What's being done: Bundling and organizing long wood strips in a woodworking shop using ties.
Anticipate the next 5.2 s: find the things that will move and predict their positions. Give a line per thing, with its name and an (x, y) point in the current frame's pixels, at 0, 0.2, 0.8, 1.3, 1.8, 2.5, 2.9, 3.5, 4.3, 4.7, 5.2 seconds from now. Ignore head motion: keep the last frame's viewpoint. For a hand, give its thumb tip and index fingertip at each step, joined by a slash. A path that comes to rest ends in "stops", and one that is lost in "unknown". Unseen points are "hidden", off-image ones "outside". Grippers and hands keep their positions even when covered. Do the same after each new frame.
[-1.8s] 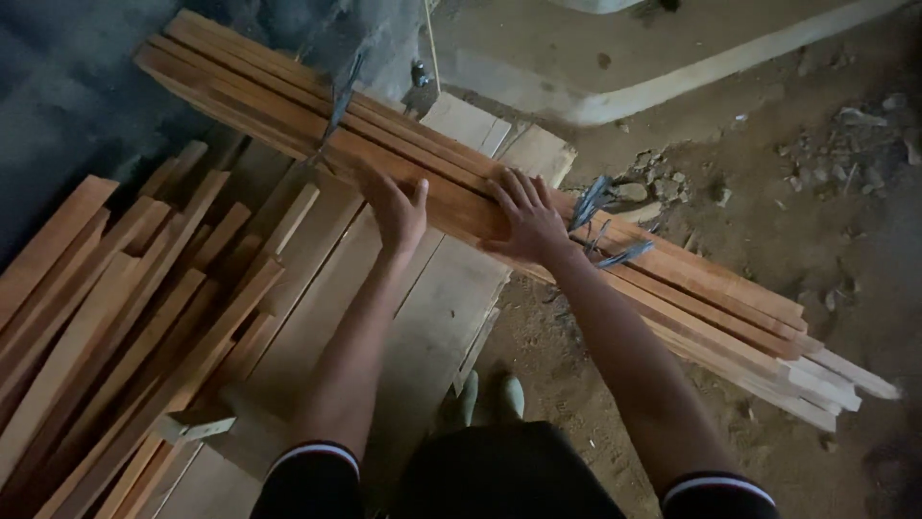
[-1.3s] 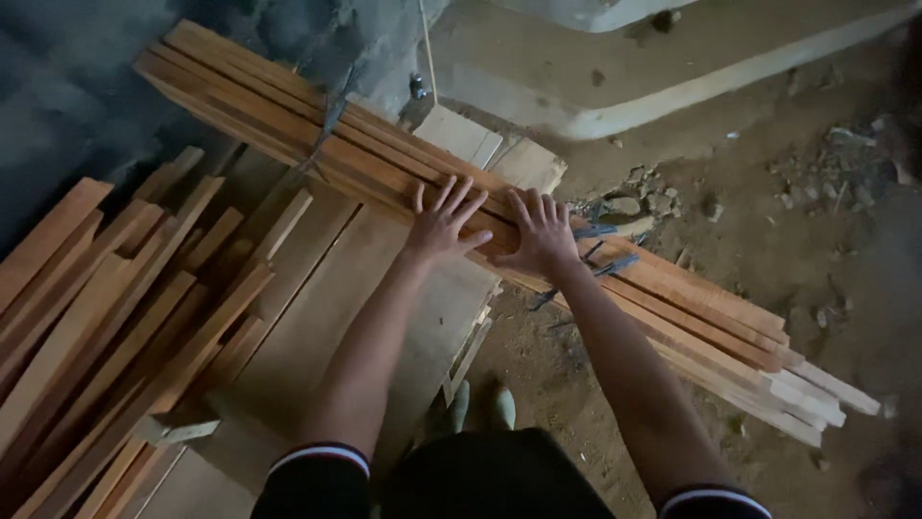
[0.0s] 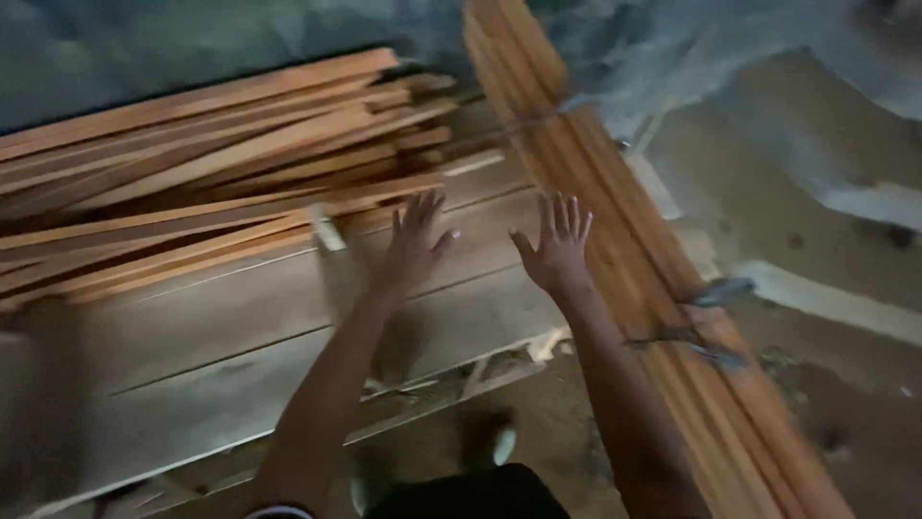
pale long wood strip: (202, 166) (202, 166) (202, 166) (202, 166) (202, 166) (202, 166) (202, 166) (211, 180) (236, 139) (105, 156) (116, 184)
left hand: (452, 237)/(444, 198) (382, 260)/(368, 222) (150, 388)/(134, 351) (106, 349)/(102, 317) (140, 290)/(133, 267) (135, 263)/(123, 240) (118, 224)/(105, 203) (85, 197)/(75, 186) (26, 211)/(13, 199) outside outside
right hand: (510, 231)/(539, 196) (441, 242)/(465, 203) (203, 355)/(224, 303) (209, 296)/(226, 256) (241, 249)/(260, 219) (250, 220)/(265, 194) (229, 174)/(240, 149) (222, 146)/(218, 112) (151, 109)/(153, 88) (200, 115)/(201, 86) (194, 156)/(196, 124)

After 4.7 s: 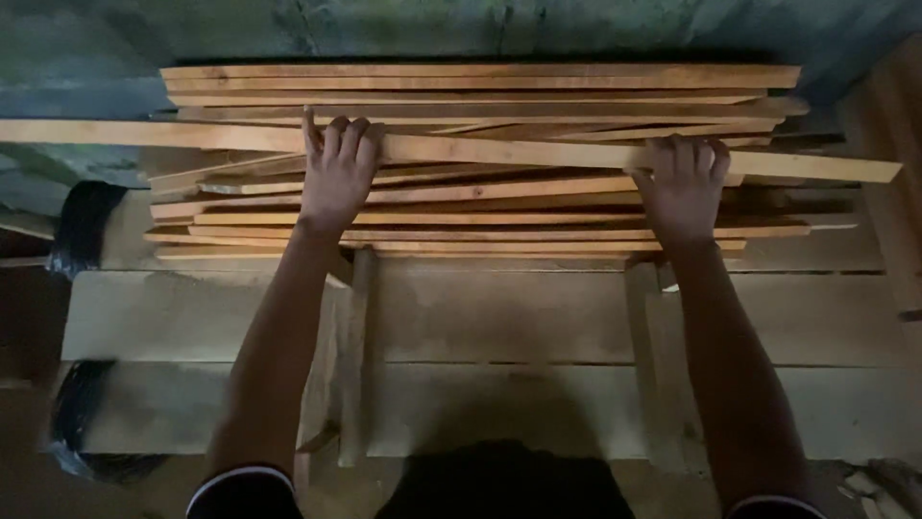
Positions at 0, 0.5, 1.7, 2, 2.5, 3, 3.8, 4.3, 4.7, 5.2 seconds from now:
pale long wood strip: (447, 148) (458, 193) (483, 288) (480, 288) (481, 296) (476, 296) (484, 290) stops
left hand: (373, 143)/(371, 130) (395, 183)/(391, 177) (422, 298)/(410, 275) (424, 303)/(414, 282) (427, 312)/(419, 289) (463, 301)/(451, 295) (394, 293)/(387, 291) (383, 294)/(383, 294) (387, 291)/(382, 295) (391, 291)/(386, 296)
right hand: (621, 164)/(653, 143) (609, 210)/(625, 178) (563, 300)/(575, 276) (556, 301)/(569, 282) (556, 312)/(564, 286) (504, 294)/(516, 294) (577, 285)/(580, 287) (600, 286)/(600, 293) stops

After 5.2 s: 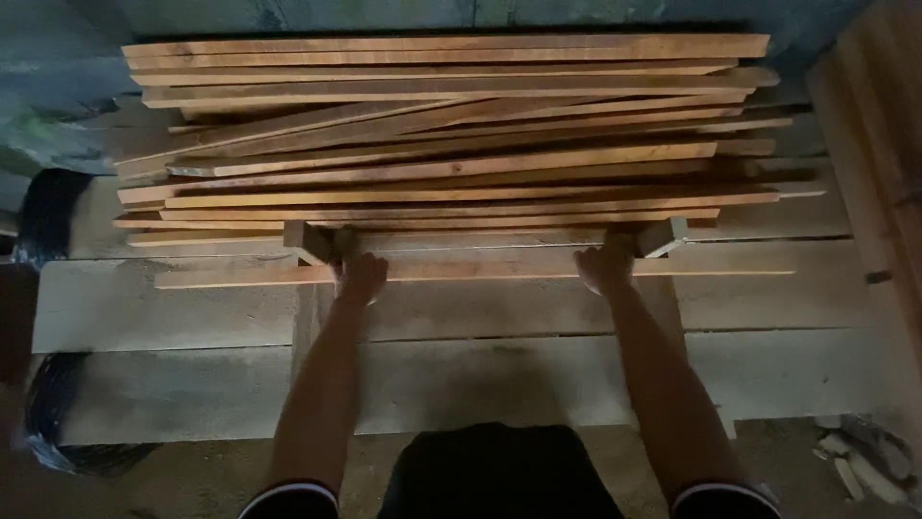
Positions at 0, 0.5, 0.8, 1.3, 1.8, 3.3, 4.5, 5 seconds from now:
brown long wood strip: (454, 88) (454, 88) (454, 88) (454, 88) (454, 88) (432, 130) (454, 167) (445, 171)
bunch of loose wood strips: (447, 55) (447, 55) (447, 55) (447, 55) (440, 49) (425, 100) (428, 113) (428, 113)
left hand: (380, 269)/(375, 275) (382, 272)/(380, 274) (388, 254)/(388, 257) (372, 160)/(367, 154) (364, 80)/(348, 56) (361, 130)/(368, 86) (383, 181)/(371, 159) (378, 185)/(358, 158)
right hand: (587, 261)/(591, 265) (596, 259)/(600, 266) (575, 249)/(585, 260) (561, 159)/(567, 152) (560, 73)/(577, 34) (552, 154)/(555, 95) (543, 183)/(554, 163) (565, 186)/(575, 160)

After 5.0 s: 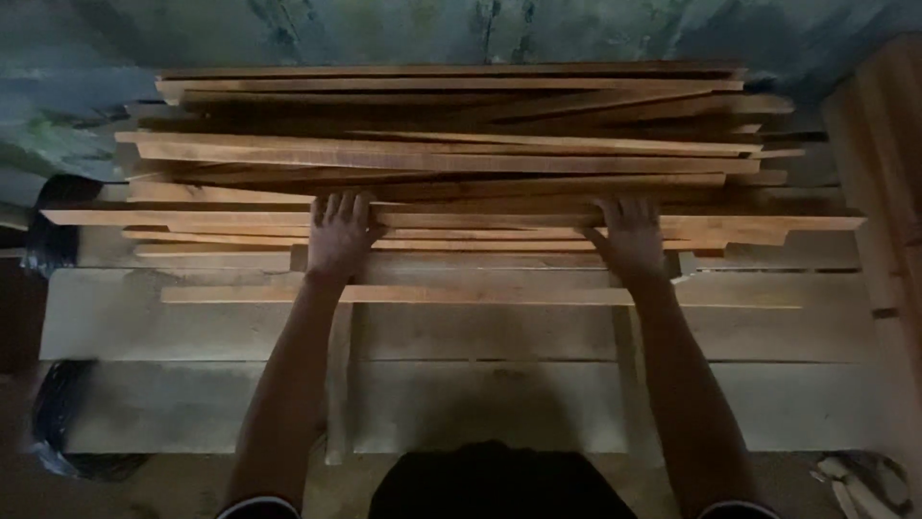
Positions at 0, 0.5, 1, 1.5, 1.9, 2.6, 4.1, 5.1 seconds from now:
pale long wood strip: (480, 294) (480, 294) (480, 294) (480, 294) (480, 294) (480, 294) (487, 303) (487, 312)
brown long wood strip: (458, 218) (461, 268) (468, 298) (467, 284) (463, 287) (460, 283) (474, 286) (484, 307)
left hand: (387, 225)/(367, 199) (383, 266)/(371, 255) (397, 311)/(383, 290) (401, 293)/(389, 272) (390, 297)/(391, 273) (372, 291)/(364, 269) (425, 300)/(408, 282) (429, 290)/(426, 300)
right hand: (583, 230)/(595, 204) (597, 269)/(600, 251) (581, 313)/(589, 292) (573, 302)/(576, 275) (572, 304)/(573, 273) (592, 302)/(602, 282) (559, 311)/(582, 296) (590, 269)/(606, 288)

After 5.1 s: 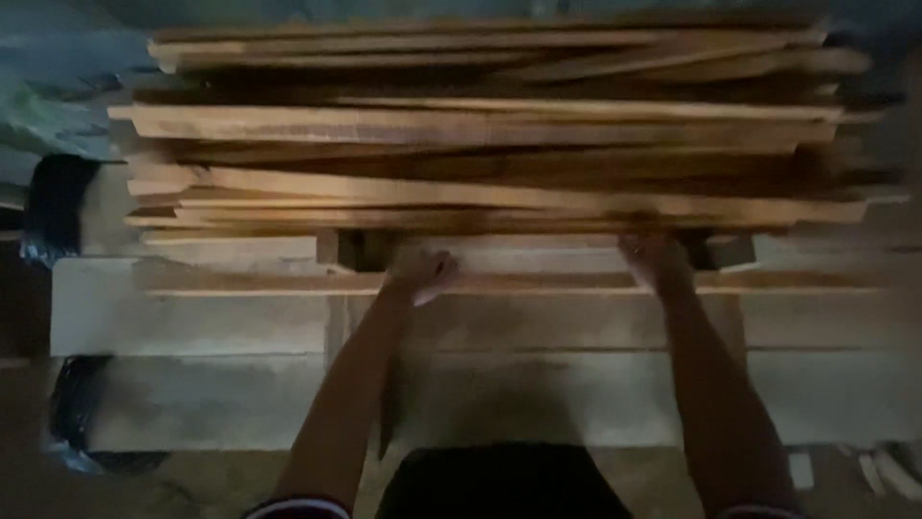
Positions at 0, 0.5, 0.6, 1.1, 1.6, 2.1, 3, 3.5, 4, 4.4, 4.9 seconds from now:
pale long wood strip: (511, 288) (512, 272) (511, 278) (501, 269) (502, 273) (492, 265) (521, 270) (500, 285) stops
brown long wood strip: (504, 281) (504, 265) (502, 271) (495, 262) (495, 267) (485, 258) (505, 262) (490, 277) stops
left hand: (449, 264)/(444, 274) (453, 239)/(441, 251) (451, 241)/(441, 248) (447, 244)/(439, 248) (446, 239)/(437, 244) (427, 233)/(415, 241) (426, 233)/(412, 249) (422, 233)/(400, 246) (385, 207)/(370, 169) (387, 200)/(366, 166) (396, 200)/(366, 165)
right hand: (619, 243)/(633, 264) (635, 233)/(645, 240) (631, 232)/(640, 235) (631, 236)/(641, 249) (634, 225)/(642, 243) (614, 229)/(627, 242) (605, 223)/(616, 231) (603, 224)/(608, 235) (607, 222)/(635, 192) (603, 232)/(633, 188) (610, 228)/(635, 190)

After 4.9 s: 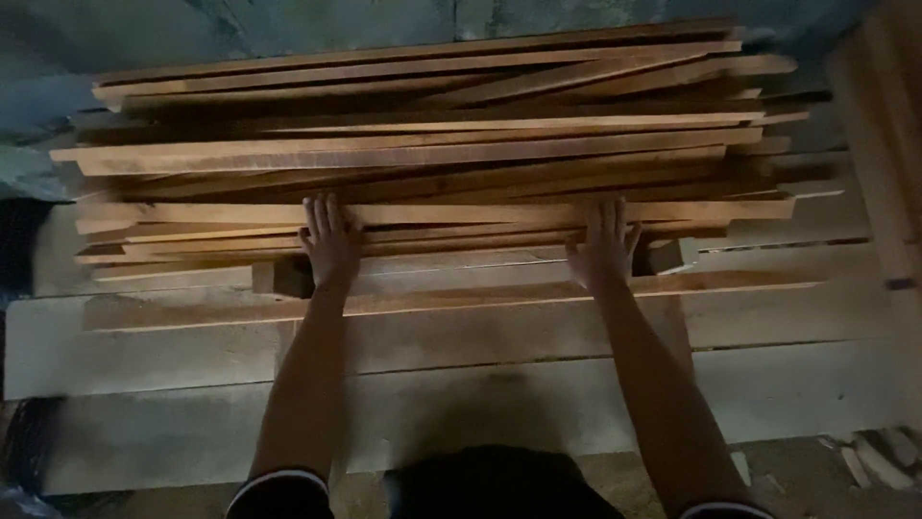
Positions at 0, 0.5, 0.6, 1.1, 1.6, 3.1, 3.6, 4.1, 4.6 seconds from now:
orange long wood strip: (454, 213) (456, 214) (452, 213) (435, 234) (439, 340) (459, 342) stops
left hand: (363, 227)/(330, 195) (344, 211)/(338, 198) (335, 202)/(336, 190) (314, 209)/(304, 198) (332, 315)/(319, 288) (354, 332)/(347, 325) (354, 326)/(348, 321) (345, 333)/(339, 324) (350, 328)/(347, 315)
right hand: (570, 241)/(591, 203) (576, 230)/(587, 211) (582, 225)/(589, 205) (614, 227)/(632, 205) (609, 312)/(622, 287) (585, 317)/(600, 304) (577, 315)/(591, 305) (590, 309)/(594, 294) (591, 319)/(594, 309)

